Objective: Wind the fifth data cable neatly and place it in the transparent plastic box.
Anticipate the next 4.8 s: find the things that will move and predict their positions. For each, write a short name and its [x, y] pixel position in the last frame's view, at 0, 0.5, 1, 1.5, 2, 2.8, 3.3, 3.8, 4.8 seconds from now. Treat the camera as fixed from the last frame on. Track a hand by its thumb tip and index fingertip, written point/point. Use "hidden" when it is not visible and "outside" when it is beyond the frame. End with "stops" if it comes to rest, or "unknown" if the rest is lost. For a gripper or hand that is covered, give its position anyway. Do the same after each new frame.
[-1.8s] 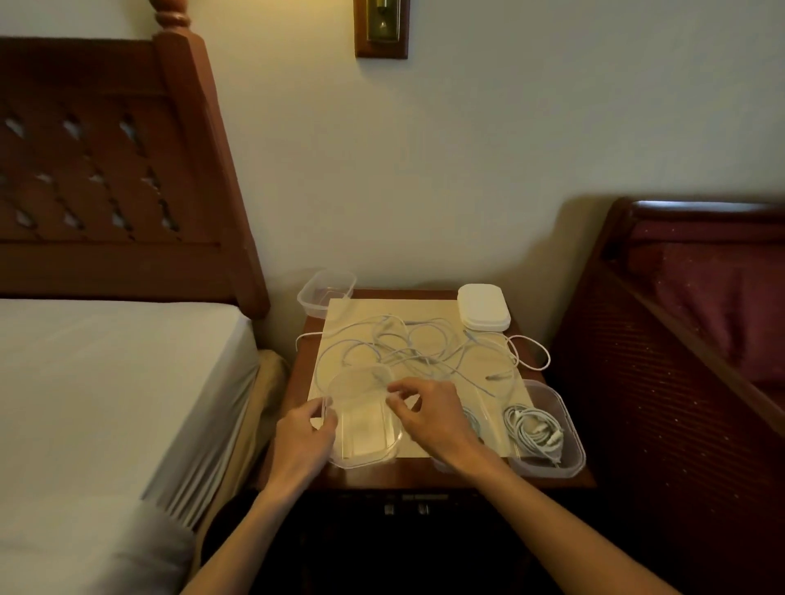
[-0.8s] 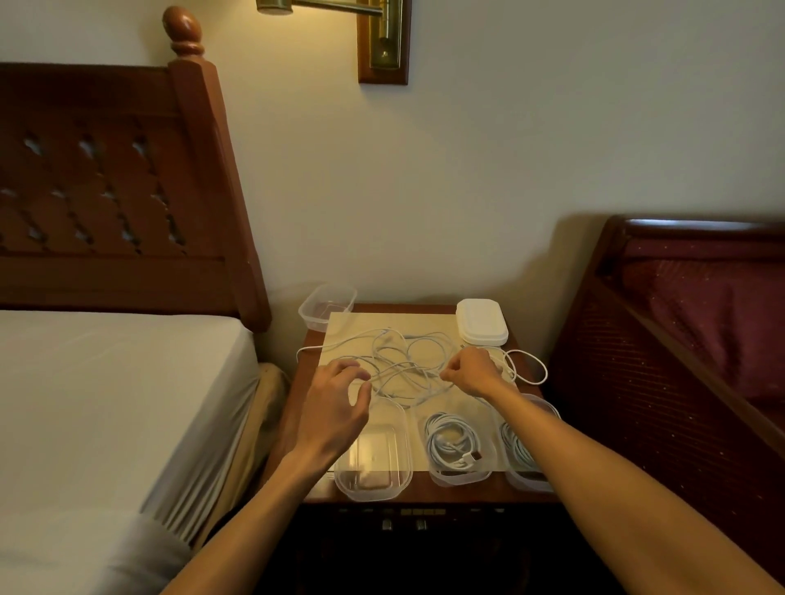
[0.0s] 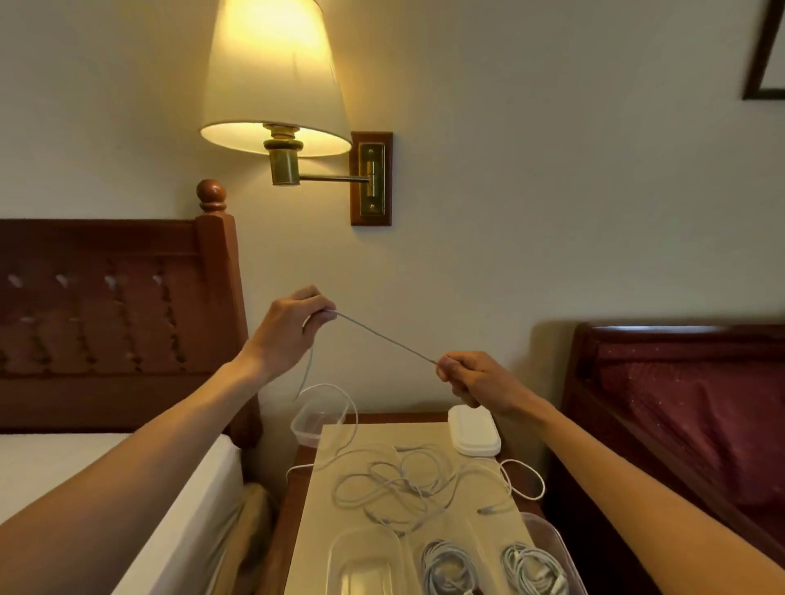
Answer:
light grey data cable: [356, 323] [331, 255] [360, 230] [424, 206] [423, 223] [440, 246] [435, 258] [426, 245] [424, 272]
left hand: [329, 311]/[332, 312] [284, 246]/[288, 244] [339, 255]/[326, 284] [433, 148]/[420, 195] [398, 182]/[382, 223] [450, 242]/[445, 267] [414, 212]/[416, 239] [406, 205]/[417, 248] [409, 235]/[413, 233]
right hand: [442, 356]/[444, 381] [458, 283]/[475, 307] [500, 135]/[492, 137] [431, 160]/[401, 191] [437, 183]/[446, 178] [439, 219]/[423, 252] [440, 215]/[439, 236] [444, 207]/[447, 212] [429, 236]/[421, 265]

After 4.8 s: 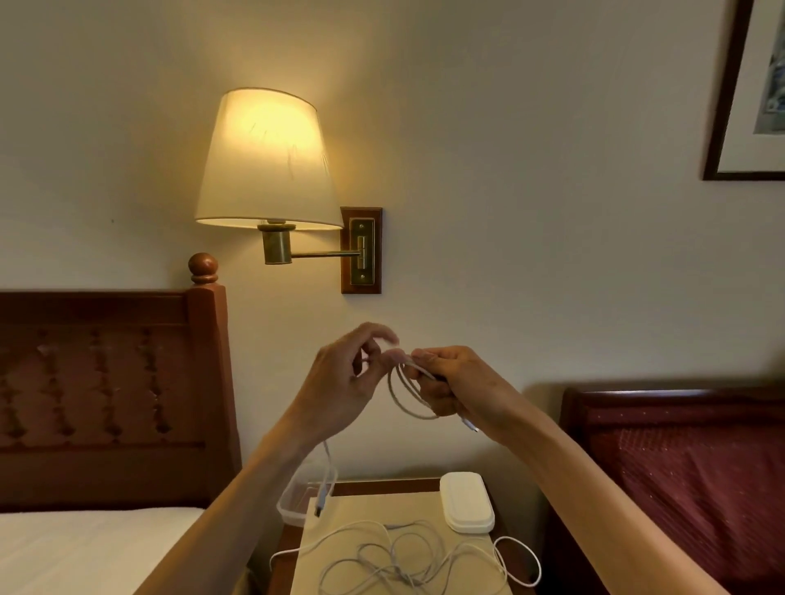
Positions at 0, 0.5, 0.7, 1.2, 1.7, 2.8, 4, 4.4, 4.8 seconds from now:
light grey data cable: [413, 386] [410, 383] [400, 382] [405, 378] [391, 371] [441, 379] [400, 424] [399, 412] [401, 409]
left hand: [399, 352]/[402, 345] [400, 336]/[395, 380] [388, 337]/[383, 380] [394, 341]/[398, 382] [373, 328]/[374, 369] [352, 395]/[362, 409] [385, 391]/[392, 378] [386, 392]/[400, 402] [386, 391]/[403, 383]
right hand: [418, 349]/[410, 382] [420, 345]/[405, 374] [424, 367]/[416, 372] [424, 348]/[420, 354] [405, 380]/[417, 348] [459, 349]/[451, 357] [403, 377]/[398, 411] [412, 366]/[409, 401] [415, 365]/[399, 377]

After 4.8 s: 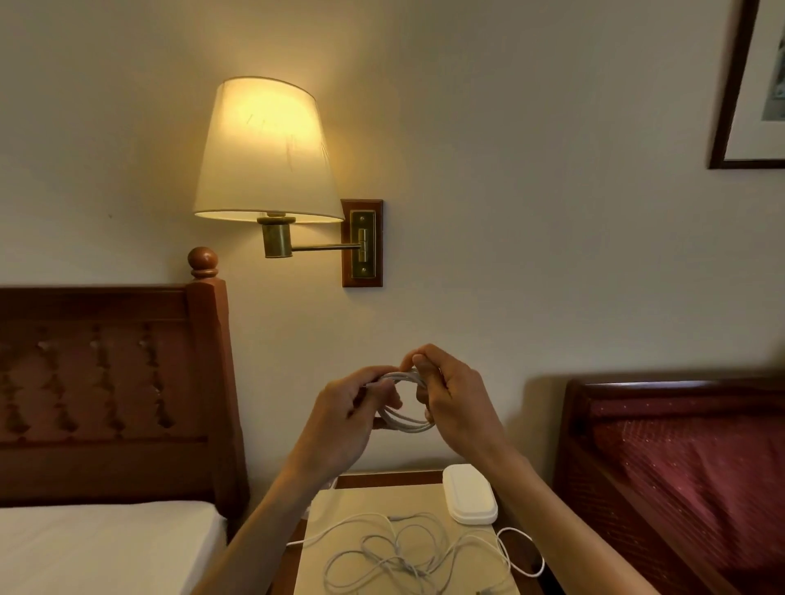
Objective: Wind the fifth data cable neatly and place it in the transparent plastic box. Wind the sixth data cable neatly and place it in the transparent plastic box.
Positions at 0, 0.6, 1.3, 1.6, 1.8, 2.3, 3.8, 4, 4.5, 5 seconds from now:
light grey data cable: [405, 402] [436, 405] outside outside outside outside outside stops
light grey data cable: [390, 551] [390, 551] [390, 551] [390, 551] [390, 551] [390, 551] [368, 477] [368, 442] [370, 356] [365, 362]
long white data cable: [470, 535] [470, 535] [470, 535] [470, 535] [470, 535] [470, 535] [413, 548] [406, 534] [427, 581] [427, 581]
grey data cable: [377, 562] [377, 562] [377, 562] [377, 562] [377, 562] [377, 562] [386, 526] [382, 541] [379, 562] [368, 545]
left hand: [390, 385]/[406, 376] [405, 401]/[396, 414] [361, 553]/[373, 547] outside outside outside outside [344, 476]/[326, 440] [341, 356]/[346, 355] [339, 376]/[343, 379]
right hand: [419, 358]/[403, 370] [438, 341]/[433, 360] [398, 564]/[384, 556] outside outside outside [382, 449]/[382, 454] [380, 421]/[377, 426] [444, 425]/[440, 433] [456, 345]/[458, 362]

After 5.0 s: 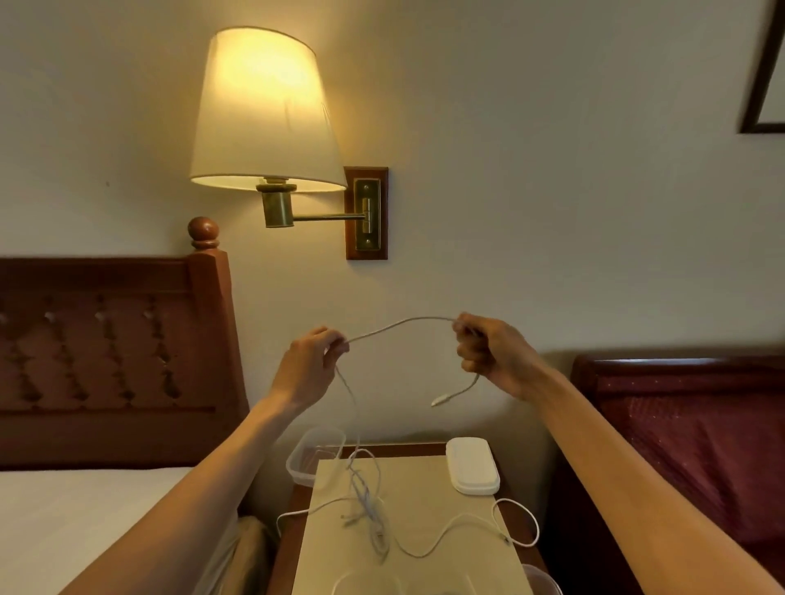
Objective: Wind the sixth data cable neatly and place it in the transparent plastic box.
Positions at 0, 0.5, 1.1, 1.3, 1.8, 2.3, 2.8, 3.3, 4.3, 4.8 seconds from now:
light grey data cable: [368, 334] [375, 344] [357, 352] [349, 348] [353, 373] [341, 355] [383, 377] [357, 343] [429, 368] [427, 359]
long white data cable: [435, 540] [435, 540] [373, 568] [362, 539] [398, 561] stops
grey data cable: [370, 513] [380, 503] [336, 525] [330, 540] [372, 523] stops
left hand: [342, 348]/[346, 351] [379, 289]/[382, 304] [334, 247]/[349, 257] [321, 229]/[337, 239] [312, 254]/[328, 265] [295, 350]/[277, 375] [386, 378]/[390, 381] [341, 341]/[344, 354] [425, 373]/[403, 404] [414, 317]/[405, 332]
right hand: [461, 316]/[464, 334] [374, 444]/[382, 400] [339, 460]/[346, 447] [339, 494]/[339, 498] [387, 443]/[407, 405] [401, 369]/[387, 384] [403, 368]/[402, 400] [430, 363]/[441, 387] [425, 328]/[405, 349] [424, 331]/[414, 351]

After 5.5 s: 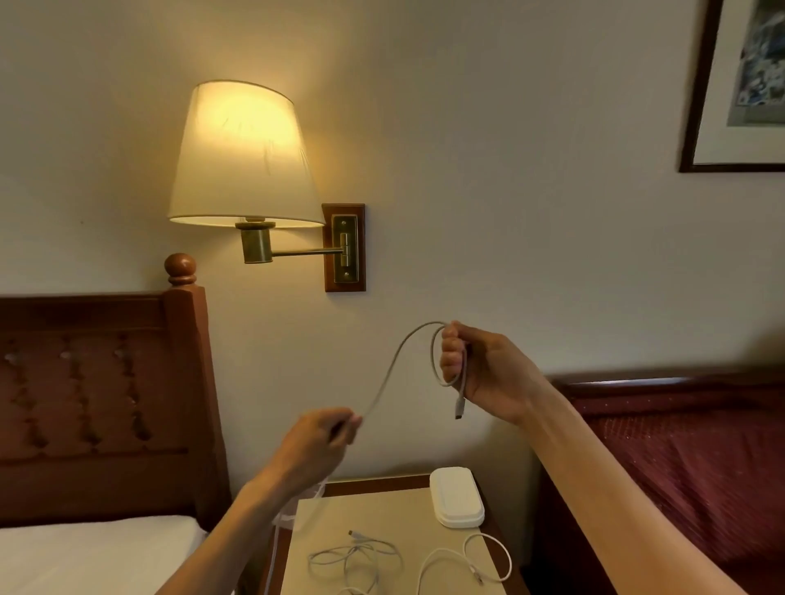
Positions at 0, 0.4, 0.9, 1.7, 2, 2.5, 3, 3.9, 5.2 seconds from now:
light grey data cable: [435, 352] [432, 384] [429, 391] [463, 335] [441, 384] [433, 378] [456, 366] [447, 369] [406, 349]
long white data cable: [435, 552] [435, 552] [435, 552] [362, 493] [357, 501] [364, 525] [371, 588] stops
left hand: [359, 419]/[359, 441] [418, 368]/[414, 384] [422, 348]/[426, 380] [437, 424]/[418, 455] [425, 356]/[418, 388] [384, 400]/[383, 416] [349, 384]/[349, 405] [317, 357]/[328, 364] [423, 376]/[425, 404]
right hand: [447, 326]/[451, 336] [421, 353]/[412, 385] [440, 354]/[439, 373] [471, 298]/[461, 320] [429, 354]/[425, 382] [447, 344]/[445, 361] [471, 330]/[472, 348] [457, 333]/[467, 349] [433, 328]/[432, 345]

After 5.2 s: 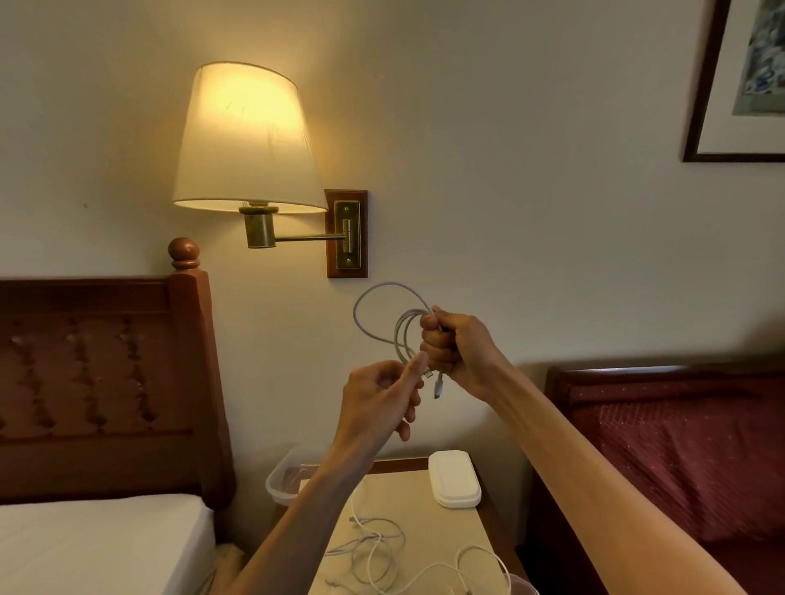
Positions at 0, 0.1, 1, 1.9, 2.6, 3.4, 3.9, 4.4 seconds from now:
light grey data cable: [408, 331] [405, 336] [397, 336] [376, 348] [379, 359] [369, 354] [390, 360] [391, 373]
left hand: [425, 357]/[426, 384] [429, 363]/[432, 386] [422, 472]/[414, 502] [358, 313]/[360, 347] [361, 326]/[362, 356] [341, 330]/[347, 348] [359, 329]/[366, 352] [368, 349]/[379, 368]
right hand: [435, 311]/[434, 328] [433, 315]/[430, 332] [411, 304]/[411, 321] [404, 343]/[398, 348] [390, 350]/[397, 349] [384, 436]/[371, 411] [425, 363]/[415, 369] [409, 344]/[385, 356]

